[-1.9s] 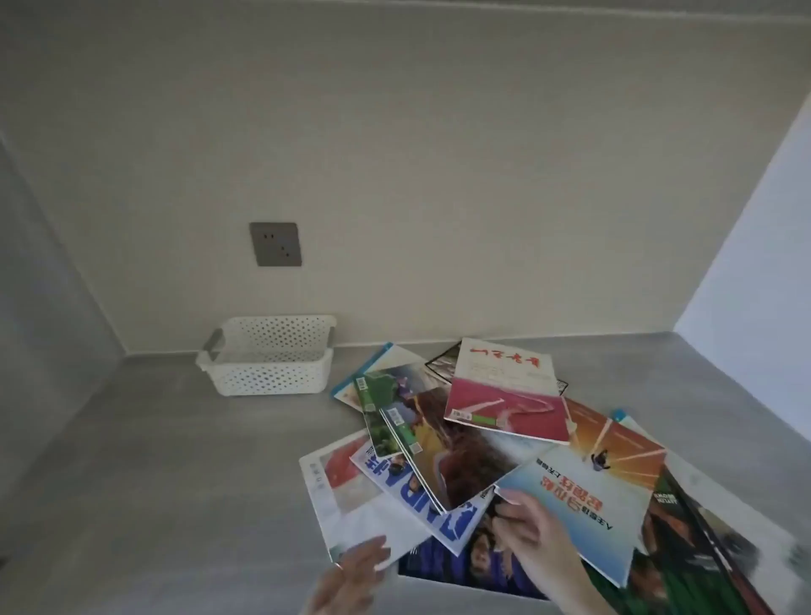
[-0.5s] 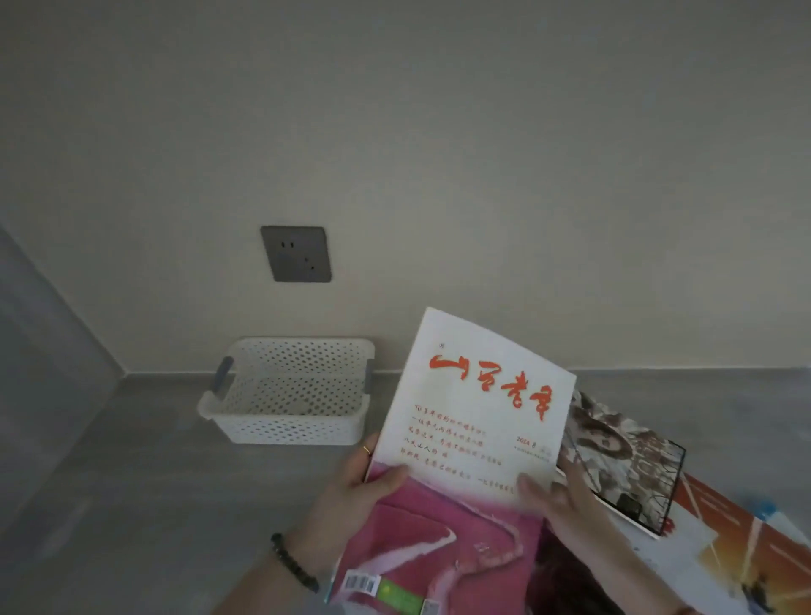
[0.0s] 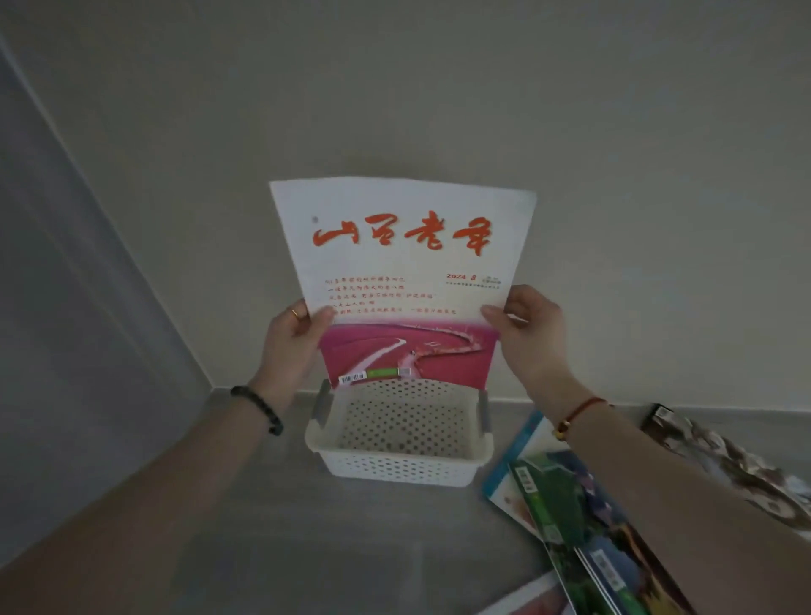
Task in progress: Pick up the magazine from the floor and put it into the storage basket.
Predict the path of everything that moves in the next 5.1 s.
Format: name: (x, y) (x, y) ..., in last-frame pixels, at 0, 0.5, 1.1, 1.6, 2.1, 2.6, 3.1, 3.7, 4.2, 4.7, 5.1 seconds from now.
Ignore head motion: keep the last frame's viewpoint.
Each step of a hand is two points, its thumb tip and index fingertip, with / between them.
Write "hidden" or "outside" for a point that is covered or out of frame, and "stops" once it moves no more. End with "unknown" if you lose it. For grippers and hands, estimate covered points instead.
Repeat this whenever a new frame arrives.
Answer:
white and pink magazine: (405, 289) (405, 332) (404, 273) stops
black-bordered magazine with girl on cover: (735, 469) (735, 469) (735, 469) (735, 469) (736, 503) (767, 466) (601, 442) (403, 294) (402, 349) stops
left hand: (332, 306)/(342, 295) (348, 346)/(353, 346) (349, 361)/(333, 348) (506, 438)/(493, 416) (646, 524)/(655, 510) (608, 519)/(602, 496) (510, 447)/(512, 414) (345, 311)/(333, 333) (356, 354)/(349, 354) (353, 358)/(334, 356) (461, 438)/(460, 433)
right hand: (485, 308)/(489, 302) (470, 351)/(467, 348) (511, 394)/(509, 377) (754, 543)/(752, 522) outside outside (761, 388)/outside (463, 338)/(445, 324) (455, 367)/(435, 361) (493, 394)/(494, 370) (685, 522)/(685, 485)

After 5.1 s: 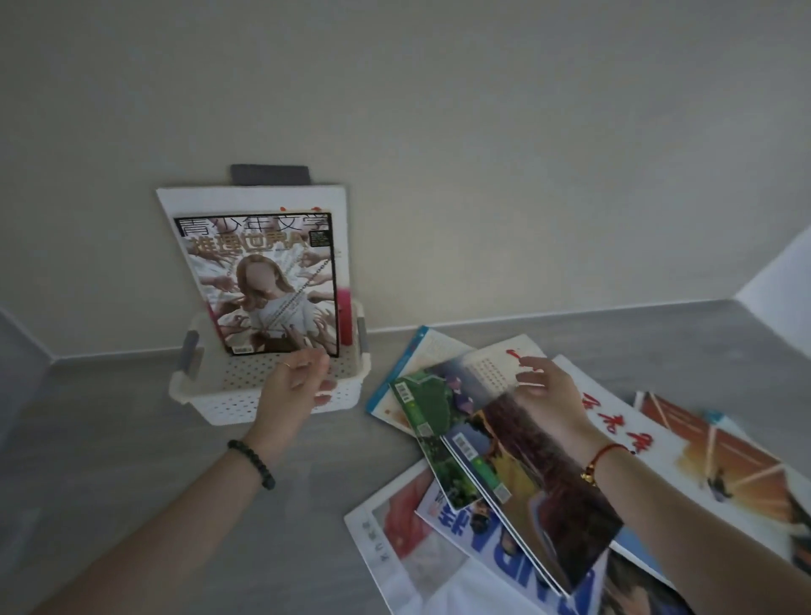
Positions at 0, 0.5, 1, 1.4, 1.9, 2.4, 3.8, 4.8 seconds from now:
white magazine with autumn forest cover: (551, 469) (576, 467) (582, 485) (576, 457) (496, 419) (339, 275) (277, 262) (270, 289)
white magazine with green lake cover: hidden hidden hidden (456, 523) (545, 493) (482, 434) stops
left hand: (326, 355)/(327, 352) (489, 417)/(475, 402) (517, 436)/(499, 425) (503, 420)/(497, 389) (416, 408)/(430, 383) (299, 316)/(299, 275) (206, 272)/(208, 263) (236, 290)/(180, 276)
right hand: (516, 394)/(518, 367) (650, 453)/(658, 438) (651, 458)/(652, 451) (636, 429)/(639, 428) (579, 403)/(579, 392) (432, 300)/(435, 297) (331, 268)/(337, 256) (509, 363)/(512, 347)

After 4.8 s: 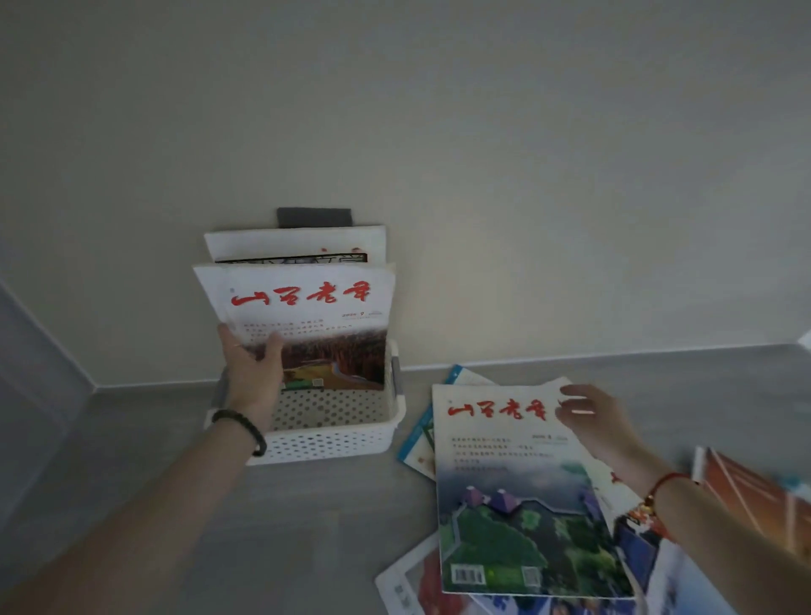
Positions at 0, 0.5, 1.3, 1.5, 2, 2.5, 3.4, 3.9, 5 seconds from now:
white magazine with green lake cover: (522, 488) (522, 488) (522, 488) (522, 488) (497, 479) (501, 484) (307, 276) (321, 316) (329, 319)
left hand: (276, 329)/(223, 314) (277, 270)/(213, 283) (254, 296)/(228, 308) (314, 327)/(303, 333) (457, 462)/(441, 445) (473, 465)/(473, 441) (214, 293)/(205, 286) (245, 322)/(239, 321) (294, 350)/(288, 341)
right hand: (554, 412)/(556, 394) (453, 383)/(459, 351) (389, 306)/(397, 296) (465, 348)/(471, 334) (576, 478)/(579, 458) (583, 474)/(581, 480) (374, 283)/(375, 281) (372, 317)/(389, 307) (498, 349)/(500, 336)

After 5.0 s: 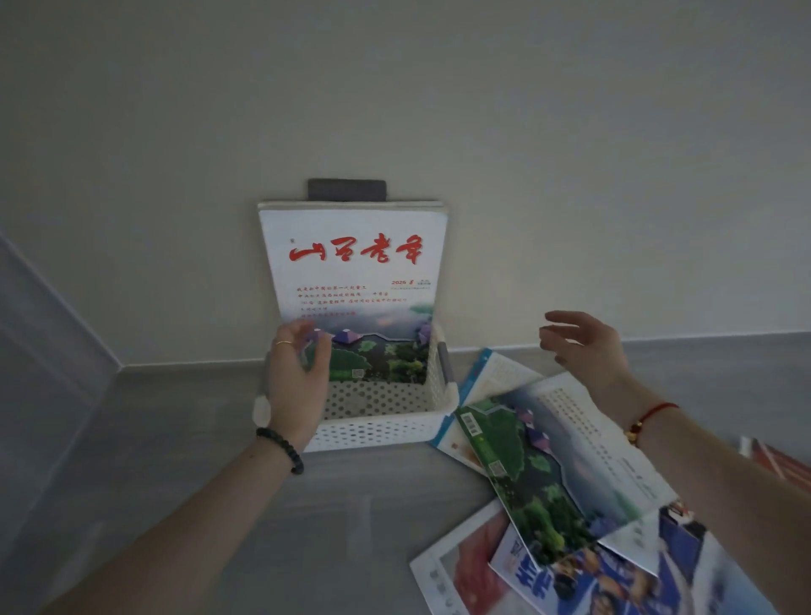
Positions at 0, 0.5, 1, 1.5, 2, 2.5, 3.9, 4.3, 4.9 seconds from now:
white magazine with green lake cover: (564, 463) (564, 463) (586, 459) (617, 440) (445, 274) (369, 272) (348, 298) stops
left hand: (327, 331)/(320, 322) (509, 497)/(490, 481) (556, 502)/(546, 494) (574, 546)/(565, 542) (353, 326)/(362, 314) (301, 303)/(298, 295) (299, 339)/(290, 339) (504, 495)/(490, 475) (642, 572)/(632, 506)
right hand: (539, 333)/(541, 318) (661, 500)/(650, 486) (662, 532)/(654, 532) (705, 436)/(685, 426) (521, 282)/(515, 259) (417, 276)/(418, 261) (521, 327)/(521, 303) (738, 585)/(732, 556) outside

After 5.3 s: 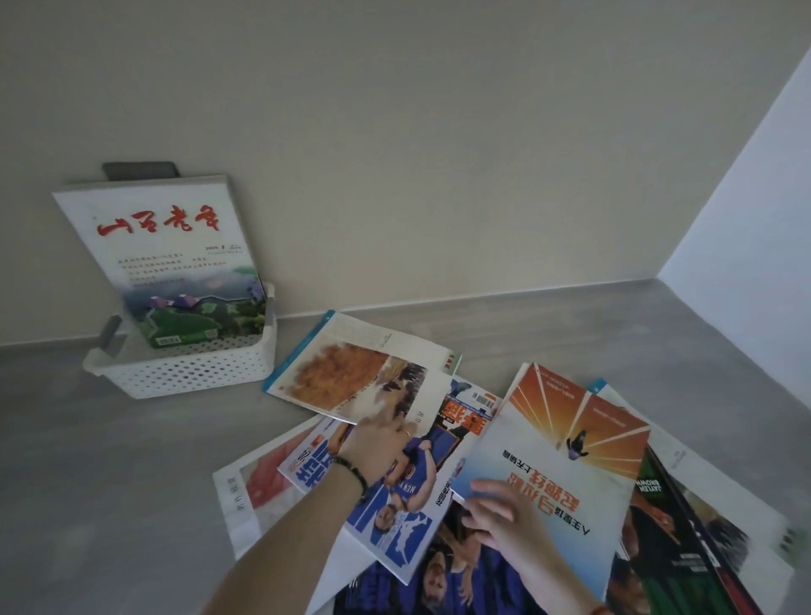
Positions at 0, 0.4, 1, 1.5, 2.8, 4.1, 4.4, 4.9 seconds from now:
white magazine with autumn forest cover: (365, 374) (414, 351) (280, 323) (169, 202) (196, 270) stops
Special Focus magazine with wheat field cover: (558, 472) (558, 472) (558, 472) hidden hidden (559, 472) (564, 475) (540, 354)
left hand: (388, 436)/(410, 413) (349, 295)/(363, 295) (167, 332)/(178, 323) (61, 217)/(53, 214) (117, 280)/(97, 276) (487, 469)/(474, 448) (489, 474)/(480, 450) (432, 377)/(481, 423)
right hand: (467, 499)/(464, 486) (449, 421)/(471, 387) (314, 333)/(308, 330) (206, 212)/(212, 206) (265, 268)/(272, 254) (598, 510)/(610, 499) (626, 507)/(632, 503) (637, 381)/(646, 378)

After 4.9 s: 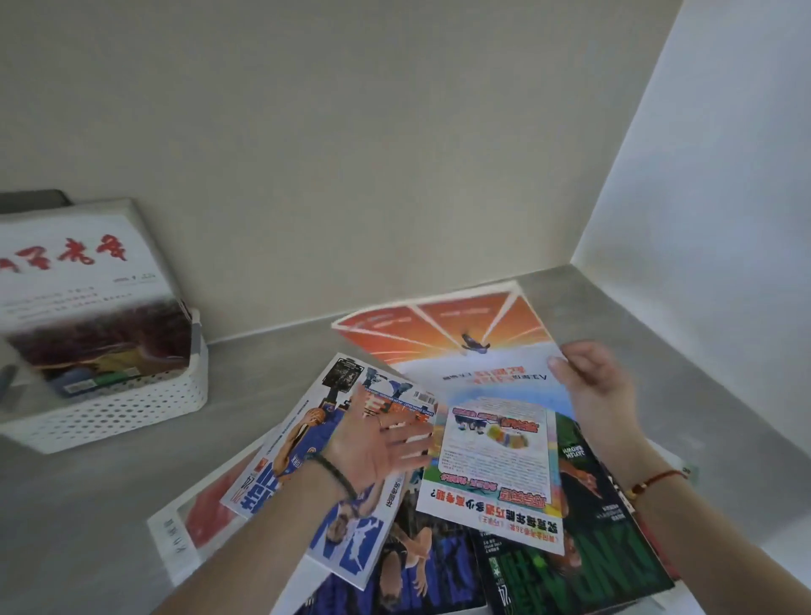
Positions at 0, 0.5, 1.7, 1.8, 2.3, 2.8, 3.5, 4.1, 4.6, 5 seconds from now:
Special Focus magazine with wheat field cover: (463, 349) (265, 375) (100, 316) (100, 316) (87, 317) stops
Special Focus magazine with red cloud cover: (494, 469) (494, 469) (494, 469) (494, 469) (494, 469) (494, 469) (493, 454) (438, 408) (152, 372) outside
left hand: (368, 384)/(419, 420) (194, 375)/(213, 344) (29, 335)/(4, 339) (27, 334)/outside (137, 356)/(123, 352) (353, 396)/(349, 387) (436, 446)/(421, 436) (342, 378)/(352, 368) (112, 400)/(105, 371) outside
right hand: (545, 362)/(549, 358) (352, 348)/(341, 316) (146, 295)/(146, 290) (164, 304)/(156, 295) (286, 356)/(270, 346) (473, 407)/(470, 394) (536, 456)/(535, 452) (496, 349)/(441, 372) (235, 361)/(224, 340) (107, 256)/(115, 255)

